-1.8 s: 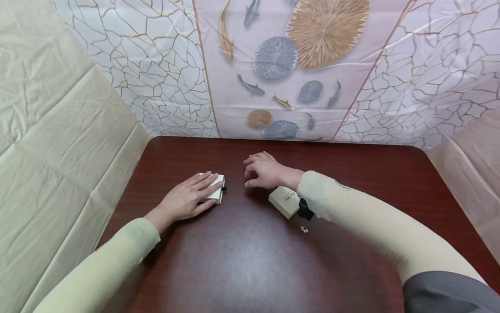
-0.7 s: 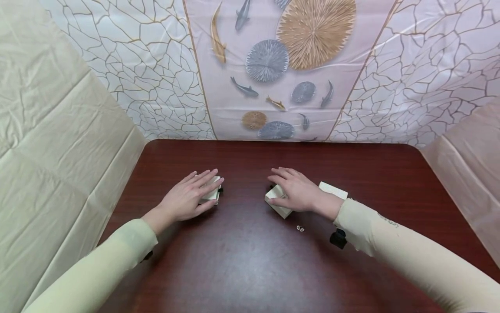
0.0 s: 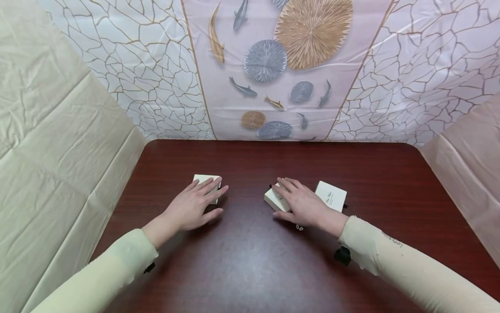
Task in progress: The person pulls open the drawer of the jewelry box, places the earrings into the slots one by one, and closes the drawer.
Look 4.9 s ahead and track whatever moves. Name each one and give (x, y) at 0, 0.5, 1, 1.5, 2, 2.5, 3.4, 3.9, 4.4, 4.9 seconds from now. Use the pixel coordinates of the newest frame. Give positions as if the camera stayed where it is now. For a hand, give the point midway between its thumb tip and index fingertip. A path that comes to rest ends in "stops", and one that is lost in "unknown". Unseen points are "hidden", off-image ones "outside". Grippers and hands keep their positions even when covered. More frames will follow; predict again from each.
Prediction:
white jewelry box with sliding drawer: (282, 198) (280, 198) (275, 193) (274, 191) (275, 190) (274, 190) (269, 188) (265, 190) (265, 189) (271, 187)
left hand: (230, 198) (230, 207) (232, 212) (232, 214) (234, 215) (235, 216) (235, 217) stops
right hand: (278, 198) (278, 198) (272, 196) (274, 195) (272, 190) (271, 193) (263, 190) (261, 196) (265, 197) (276, 194)

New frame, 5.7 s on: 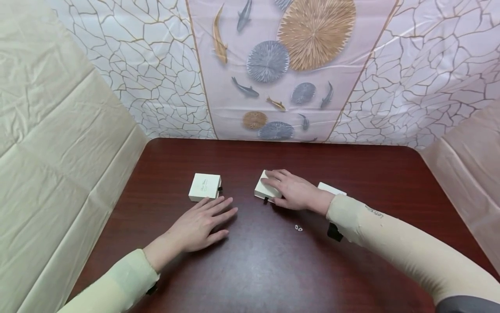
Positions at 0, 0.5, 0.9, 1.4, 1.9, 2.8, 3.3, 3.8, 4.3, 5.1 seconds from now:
white jewelry box with sliding drawer: (270, 187) (262, 195) (264, 192) (263, 190) (262, 189) (255, 192) (257, 190) stops
right hand: (272, 189) (264, 198) (270, 196) (266, 191) (261, 193) (257, 198) (262, 195) (264, 193) (280, 185) (288, 189)

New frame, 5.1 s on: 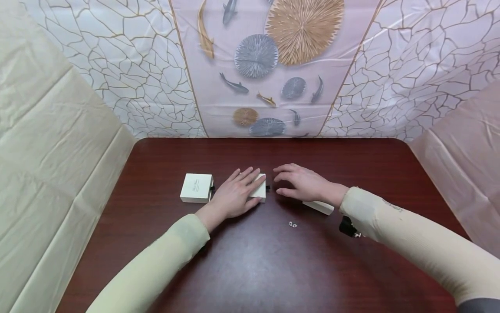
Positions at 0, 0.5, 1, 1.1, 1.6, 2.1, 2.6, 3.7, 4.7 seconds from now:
right hand: (281, 186) (278, 187) (274, 189) (274, 189) (277, 189) (284, 189) (289, 188) (295, 196) (296, 221)

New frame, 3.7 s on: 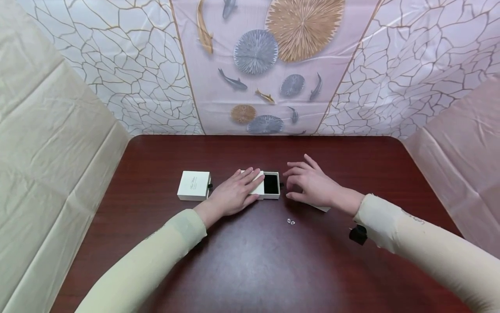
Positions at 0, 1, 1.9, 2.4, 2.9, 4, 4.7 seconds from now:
small ring-shaped stud earring: (289, 220) (289, 220) (286, 220) (286, 219) (285, 205) (277, 182) (270, 180)
right hand: (294, 193) (295, 218) (290, 221) (292, 220) (291, 205) (283, 183) (276, 179)

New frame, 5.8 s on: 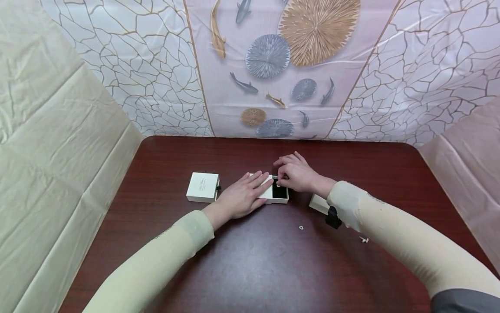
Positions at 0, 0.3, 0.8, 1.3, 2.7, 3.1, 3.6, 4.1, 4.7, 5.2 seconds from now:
small ring-shaped stud earring: (301, 228) (301, 228) (301, 228) (301, 228) (301, 228) (300, 227) (301, 226) (301, 226) (296, 211) (288, 197)
right hand: (284, 183) (286, 183) (286, 182) (294, 187) (305, 224) (305, 225) (307, 225) (307, 224) (303, 211) (295, 199)

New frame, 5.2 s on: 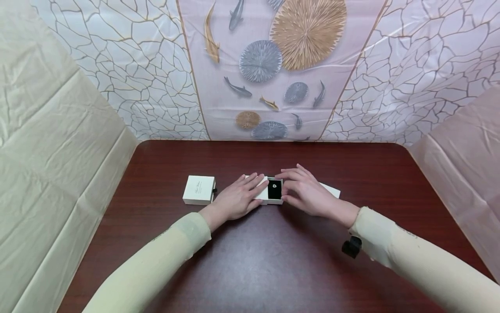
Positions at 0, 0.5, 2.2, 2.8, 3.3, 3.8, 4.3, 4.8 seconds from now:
small ring-shaped stud earring: (283, 197) (275, 194) stops
right hand: (289, 198) (282, 194) (280, 192) (279, 191) (281, 191) (289, 186) (292, 188) (291, 190)

